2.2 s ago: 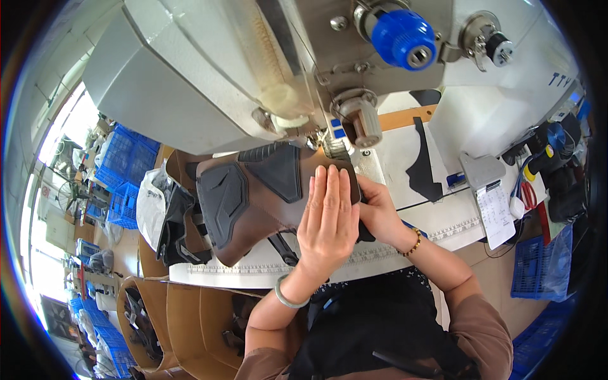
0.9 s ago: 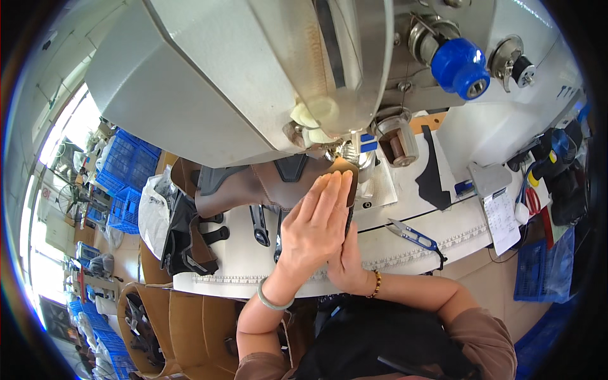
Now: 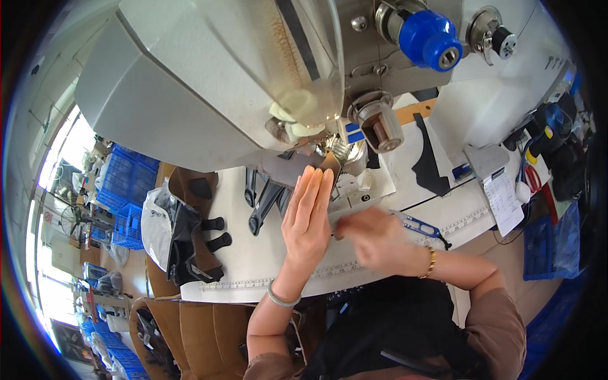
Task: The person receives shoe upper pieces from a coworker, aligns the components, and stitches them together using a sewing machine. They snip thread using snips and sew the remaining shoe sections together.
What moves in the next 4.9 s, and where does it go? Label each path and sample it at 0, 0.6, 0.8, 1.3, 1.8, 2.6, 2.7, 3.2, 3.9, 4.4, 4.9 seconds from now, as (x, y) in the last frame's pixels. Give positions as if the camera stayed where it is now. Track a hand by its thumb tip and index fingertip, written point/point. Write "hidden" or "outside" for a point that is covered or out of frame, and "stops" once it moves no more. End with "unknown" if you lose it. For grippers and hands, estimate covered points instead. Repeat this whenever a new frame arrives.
brown leather boot upper with black pads and straps: (283, 171) (287, 165) (283, 163) (286, 158) (269, 178) (251, 211) (249, 211) (251, 204) (251, 206) (248, 205) (279, 215)
left hand: (317, 198)/(327, 173) (307, 185)/(319, 167) (303, 180)/(316, 163) (297, 189)/(307, 164) (305, 214)/(309, 170) (321, 195)/(316, 169) (322, 196)/(327, 175) (324, 201)/(330, 181) (325, 185)/(327, 172) (319, 174)/(319, 165) (327, 176)/(304, 160)
right hand: (358, 239)/(342, 226) (373, 154)/(357, 143) (374, 155)/(359, 141) (374, 148)/(359, 133) (343, 231)/(334, 205) (336, 204)/(322, 198) (337, 206)/(323, 199) (334, 222)/(326, 202) (340, 225)/(335, 218) (330, 223)/(323, 209) (320, 217)/(319, 205)

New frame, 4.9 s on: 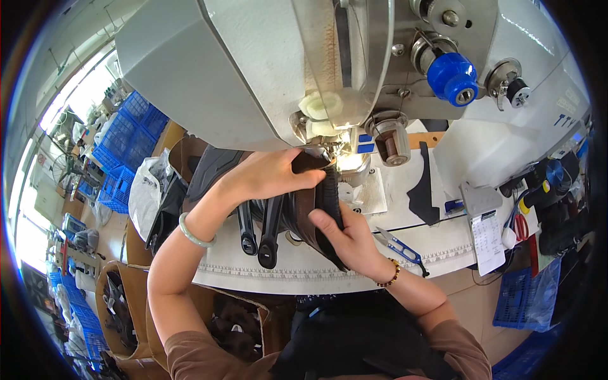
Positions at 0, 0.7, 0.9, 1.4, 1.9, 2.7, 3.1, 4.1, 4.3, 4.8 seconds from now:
brown leather boot upper with black pads and straps: (271, 207) (265, 198) (277, 227) (291, 242) (296, 243) (312, 243) (306, 232) (280, 212) (264, 201) (270, 189)
left hand: (325, 180)/(306, 161) (310, 187)/(311, 165) (333, 198)/(328, 177) (341, 193)/(313, 161) (336, 190)/(315, 154) (336, 176)/(323, 150) (305, 155)/(304, 145) (212, 273)/(201, 247) (189, 249)/(181, 219) (178, 272)/(179, 263)
right hand: (311, 218)/(312, 206) (327, 203)/(323, 205) (354, 189)/(346, 197) (361, 171)/(355, 177) (357, 171)/(352, 181) (364, 165)/(366, 166) (362, 162)/(360, 162) (355, 173)/(358, 184) (351, 178)/(352, 190) (356, 185)/(353, 190)

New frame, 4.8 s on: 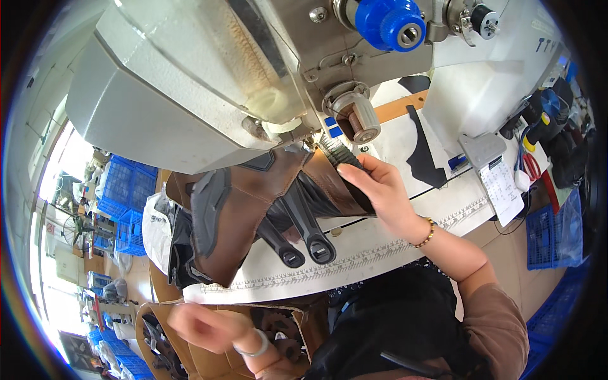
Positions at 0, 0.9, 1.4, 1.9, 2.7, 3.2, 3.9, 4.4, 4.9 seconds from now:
brown leather boot upper with black pads and straps: (261, 198) (256, 203) (255, 201) (256, 205) (248, 197) stops
left hand: (194, 302)/(194, 292) (345, 208)/(324, 168) (310, 227)/(324, 193) (307, 238)/(326, 187) (299, 226)/(317, 177) (298, 226)/(314, 174) (299, 224)/(317, 174) (298, 219)/(311, 167) (295, 211)/(316, 170)
right hand: (345, 170)/(345, 175) (343, 194)/(333, 191) (343, 192)/(334, 188) (339, 203)/(331, 191) (332, 195)/(327, 184) (331, 209)/(327, 189) (336, 196)/(326, 185) (337, 183)/(334, 192) (340, 176)/(342, 191)

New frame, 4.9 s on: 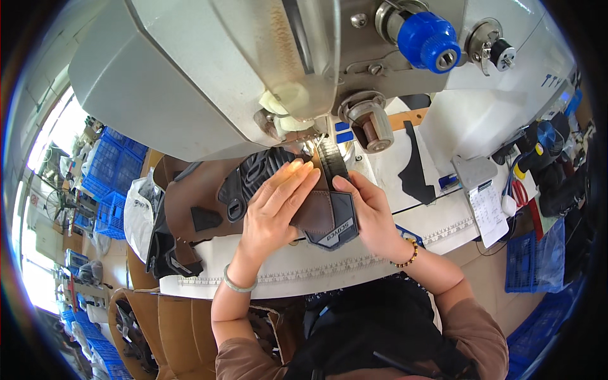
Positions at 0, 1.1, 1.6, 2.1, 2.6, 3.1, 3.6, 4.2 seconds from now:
brown leather boot upper with black pads and straps: (242, 195) (240, 192) (232, 190) (232, 187) (233, 188) (235, 183) (303, 182) (293, 160)
left hand: (287, 211)/(315, 173) (287, 199)/(313, 171) (291, 196)/(322, 180) (291, 194)/(324, 173) (312, 198)/(322, 173) (308, 186)/(315, 163) (297, 181)/(316, 160) (306, 164)/(312, 173)
right hand: (338, 181)/(338, 197) (338, 183)/(344, 195) (330, 110)/(327, 123) (329, 106)/(324, 118) (330, 108)/(324, 117) (334, 104)/(327, 110) (338, 110)/(331, 112) (356, 114)/(355, 118)

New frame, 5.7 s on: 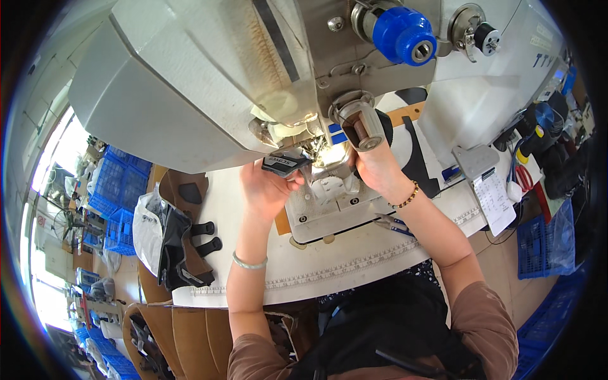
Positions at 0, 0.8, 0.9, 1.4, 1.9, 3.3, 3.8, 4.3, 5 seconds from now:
brown leather boot upper with black pads and straps: (288, 161) (287, 164) (283, 169) (252, 203) (245, 199) (238, 213) (240, 211) (237, 207) (229, 199)
blue-handled thread snips: (395, 225) (395, 225) (395, 225) (398, 186) (361, 153) (340, 209) (344, 203) (345, 206) (338, 204)
left hand: (254, 148)/(286, 149) (270, 144)/(282, 142) (276, 157)/(287, 157) (296, 180)/(305, 173) (283, 174)/(285, 164) (302, 180)/(294, 177) (299, 180)/(289, 172) (301, 184)/(291, 171) (290, 166)/(298, 165)
right hand: (339, 121)/(335, 122) (347, 130)/(344, 137) (367, 179)/(372, 172) (395, 200)/(398, 194) (347, 177)/(353, 162) (345, 192)/(329, 180) (340, 192)/(322, 178) (343, 190)/(325, 185) (339, 192)/(317, 176)

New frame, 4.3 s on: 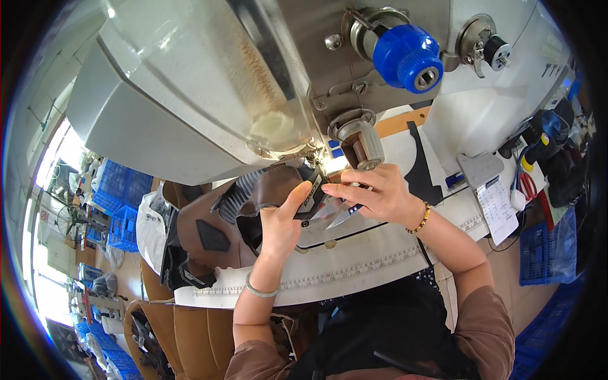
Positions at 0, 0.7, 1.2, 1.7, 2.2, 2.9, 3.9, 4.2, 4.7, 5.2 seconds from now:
brown leather boot upper with black pads and straps: (242, 209) (235, 201) (230, 200) (237, 217) (234, 204) (263, 255) (271, 249) (270, 249) (266, 243) (264, 242)
blue-handled thread snips: (348, 213) (341, 210) (352, 218) (323, 202) (309, 206) (338, 196) (343, 222) (338, 215) (332, 210) (386, 224)
left hand: (306, 188)/(297, 175) (296, 170)/(304, 169) (289, 163)/(303, 171) (277, 177)/(293, 182) (275, 171)/(295, 172) (281, 201)/(262, 159) (315, 198)/(301, 168) (311, 192)/(294, 158) (294, 190)/(282, 155) (290, 174)/(280, 139)
right hand: (347, 195)/(329, 190) (344, 197)/(322, 181) (345, 200)/(360, 199) (305, 204)/(303, 191) (300, 200)/(309, 200) (319, 200)/(325, 207) (344, 207)/(326, 190) (346, 205)/(325, 185) (346, 200)/(319, 177) (382, 237)/(386, 219)

